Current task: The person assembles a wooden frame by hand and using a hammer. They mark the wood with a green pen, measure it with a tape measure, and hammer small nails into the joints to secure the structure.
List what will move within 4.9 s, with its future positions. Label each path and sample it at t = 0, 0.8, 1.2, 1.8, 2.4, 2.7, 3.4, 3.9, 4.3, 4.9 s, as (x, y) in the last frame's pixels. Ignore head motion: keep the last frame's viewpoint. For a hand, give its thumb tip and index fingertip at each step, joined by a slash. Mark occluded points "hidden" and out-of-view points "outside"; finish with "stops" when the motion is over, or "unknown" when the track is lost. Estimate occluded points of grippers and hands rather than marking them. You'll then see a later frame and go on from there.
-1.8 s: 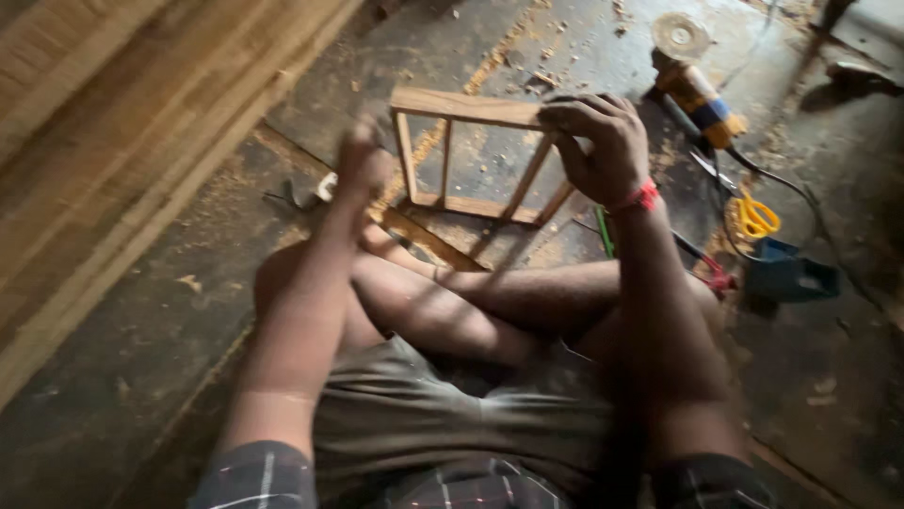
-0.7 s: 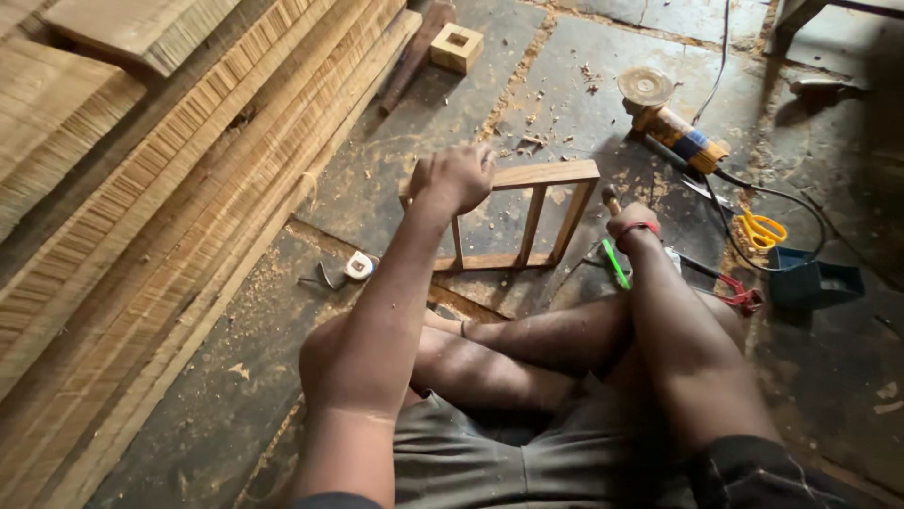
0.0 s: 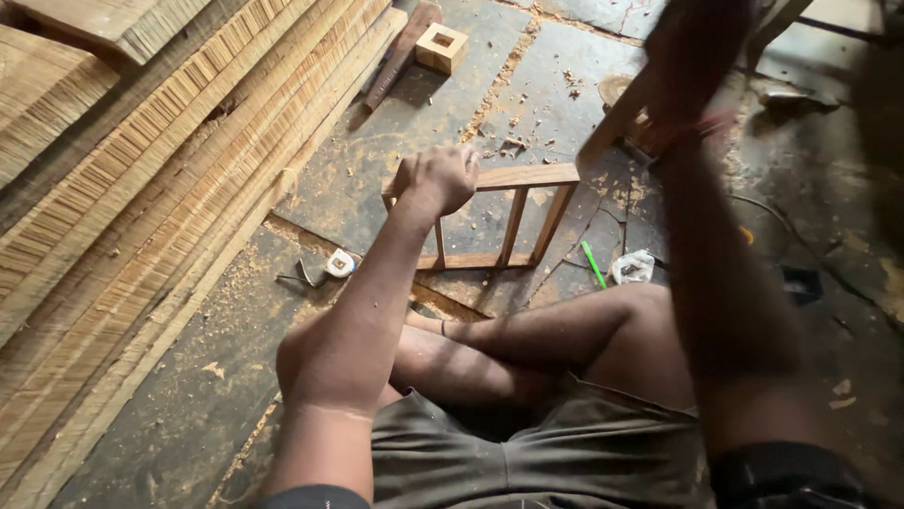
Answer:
wooden frame: (483, 216) (479, 215) (474, 214) (482, 213) (489, 193) (490, 185) (489, 179) (472, 185) (462, 192) (461, 188)
hammer with wooden handle: (643, 92) (591, 101) (616, 96) (589, 204) (563, 211) (544, 197) (544, 207) (541, 203) (541, 200) (566, 200)
left hand: (475, 158)/(468, 167) (471, 155)/(462, 172) (466, 152)/(462, 162) (465, 151)/(456, 168) (437, 145)/(425, 141) (417, 176)/(393, 149) (410, 201)/(416, 171) (413, 188)/(412, 178) (405, 188)/(384, 183) (399, 194)/(394, 182)
right hand: outside/(693, 8) (636, 8)/(628, 32) (577, 142)/(590, 123) (580, 207)/(579, 218) (560, 228)/(562, 239) (557, 247)/(563, 244) (559, 253)/(568, 248) (555, 250)/(565, 246) (553, 252)/(565, 250) (588, 244)/(588, 239)

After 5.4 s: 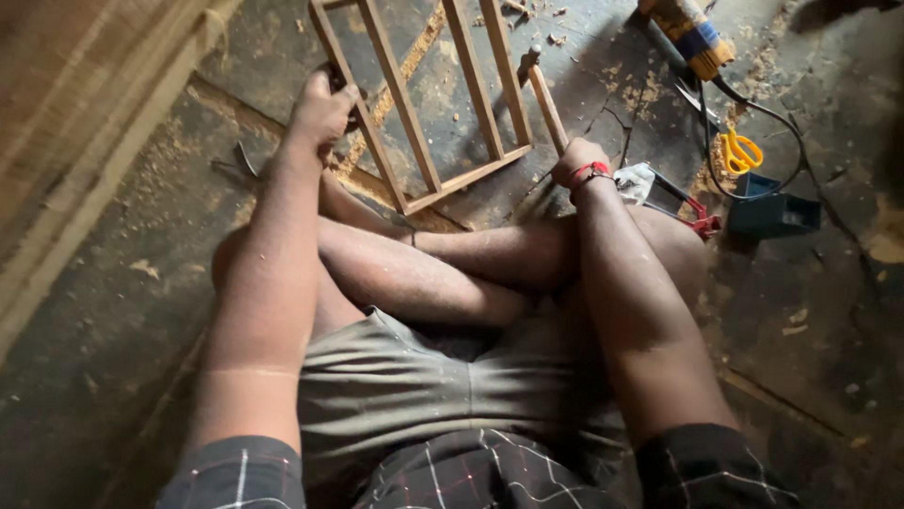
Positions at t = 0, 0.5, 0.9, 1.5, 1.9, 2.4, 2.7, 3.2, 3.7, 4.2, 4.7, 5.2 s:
wooden frame: (424, 82) (456, 99) (467, 105) (452, 78) (428, 101) (448, 108) (468, 132) (457, 161) (443, 143) (492, 127) (518, 105) (430, 103)
hammer with wooden handle: (552, 120) (574, 142) (560, 156) stops
left hand: (357, 91)/(350, 82) (369, 111)/(365, 104) (385, 116)/(382, 83) (365, 113)/(367, 98) (387, 132)/(392, 122) (423, 161)/(430, 149) (425, 177)/(425, 183) (434, 212)/(426, 218) (402, 182)/(399, 154) (419, 167)/(419, 135) (397, 176)/(420, 142) (429, 166)/(445, 133)
right hand: (566, 173)/(570, 169) (561, 168)/(578, 152) (537, 157)/(542, 141) (598, 121)/(575, 99) (486, 242)/(502, 120) (419, 257)/(433, 195) (444, 228)/(479, 139) (432, 236)/(448, 141) (420, 225)/(444, 129) (489, 147)/(528, 79) (547, 111)/(562, 74) (471, 158)/(463, 150)

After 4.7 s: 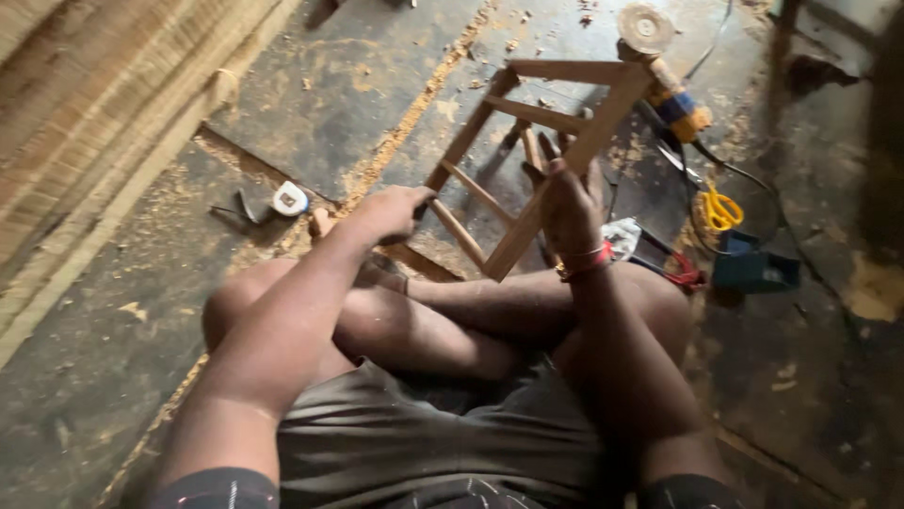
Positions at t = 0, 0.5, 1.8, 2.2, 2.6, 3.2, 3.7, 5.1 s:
wooden frame: (530, 158) (450, 161) (477, 174) (508, 168) (497, 154) (461, 181) (470, 175) (456, 137)
left hand: (414, 224)/(435, 192) (447, 216)/(463, 186) (458, 213)/(475, 172) (431, 245)/(426, 226) (404, 211)/(396, 198) (391, 187)/(386, 184) (394, 176)/(384, 167) (391, 173)/(375, 180)
right hand: (560, 166)/(572, 132) (492, 212)/(484, 203) (531, 215)/(530, 201) (551, 197)/(556, 184) (542, 205)/(545, 188) (527, 199)/(531, 183) (534, 184)/(542, 174) (536, 183)/(541, 169)

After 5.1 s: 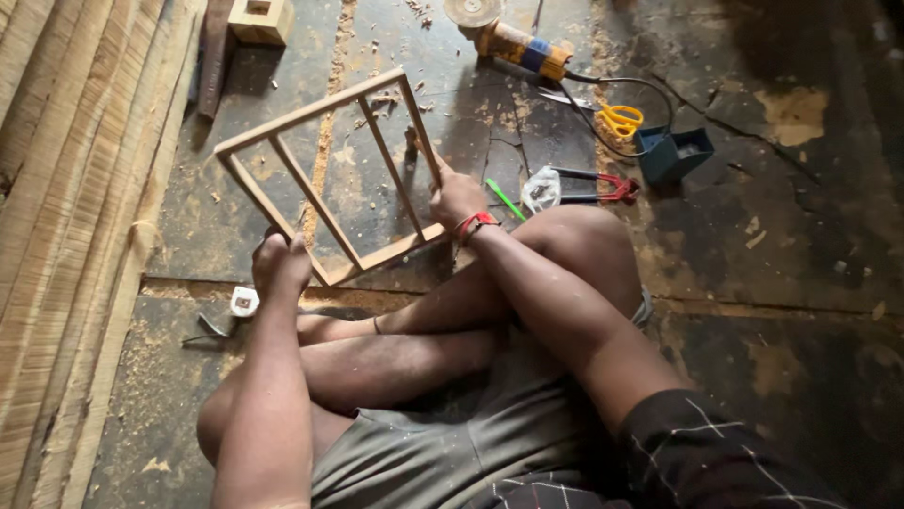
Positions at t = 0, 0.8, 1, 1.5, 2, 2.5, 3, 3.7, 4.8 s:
wooden frame: (343, 177) (354, 210) (354, 208) (350, 208) (349, 197) (351, 196) (376, 191) (391, 216) (381, 204)
hammer with wooden handle: (431, 170) (431, 170) (431, 170) (431, 170) (436, 169) (442, 134) (458, 125) (533, 143) (506, 227)
left hand: (299, 236)/(289, 248) (316, 253)/(294, 250) (317, 248)/(289, 233) (337, 246)/(316, 225) (389, 266)/(374, 227) (319, 248)/(286, 231) (324, 243)/(307, 219) (353, 267)/(332, 226) (426, 237)/(398, 214)
right hand: (435, 184)/(434, 169) (417, 213)/(434, 207) (411, 211)/(427, 203) (435, 189)/(435, 169) (457, 186)/(459, 178) (470, 145)/(468, 141) (476, 134)/(479, 131) (489, 132)/(491, 127) (511, 225)/(521, 219)

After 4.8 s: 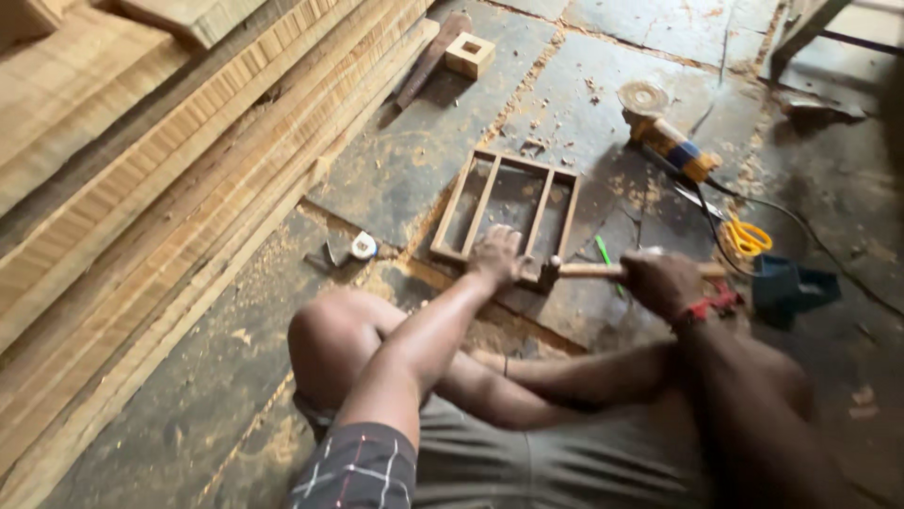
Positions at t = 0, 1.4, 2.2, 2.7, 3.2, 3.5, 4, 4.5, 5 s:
wooden frame: (508, 215) (511, 199) (504, 193) (513, 202) (523, 203) (516, 192) (512, 191) (511, 203) (503, 205)
hammer with wooden handle: (621, 271) (615, 267) (660, 230) (673, 242) (682, 260) stops
left hand: (535, 258)/(518, 230) (530, 250)/(538, 215) (512, 243)/(518, 213) (526, 252)/(527, 221) (455, 232)/(453, 207) (442, 234)/(435, 217) (437, 229)/(430, 221) (439, 238)/(432, 229) (433, 232)/(420, 228)
right hand: (623, 275)/(635, 275) (612, 263)/(622, 259) (655, 238)/(670, 241) (674, 248)/(683, 244) (602, 260)/(606, 250) (538, 278)/(539, 258) (535, 279)/(535, 264) (531, 287)/(543, 275) (524, 275)/(542, 265)

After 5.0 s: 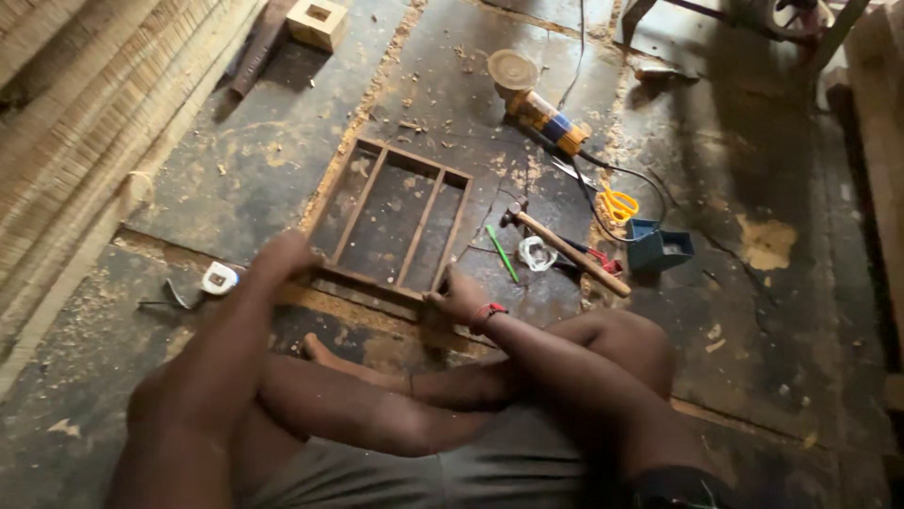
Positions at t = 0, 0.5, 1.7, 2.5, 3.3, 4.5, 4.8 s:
wooden frame: (393, 223) (410, 245) (382, 267) (383, 281) (387, 269) (443, 276) (436, 267)
left hand: (319, 264)/(303, 261) (354, 282)/(339, 282) (281, 210)/(289, 208) (268, 223)/(274, 212) (289, 218)/(289, 222) (372, 245)/(366, 233) (406, 277)/(404, 243)
right hand: (427, 297)/(445, 281) (459, 282)/(470, 283) (478, 291)/(468, 279) (477, 289)/(455, 274) (465, 317)/(462, 242) (506, 189)/(504, 195) (493, 157)/(497, 183)

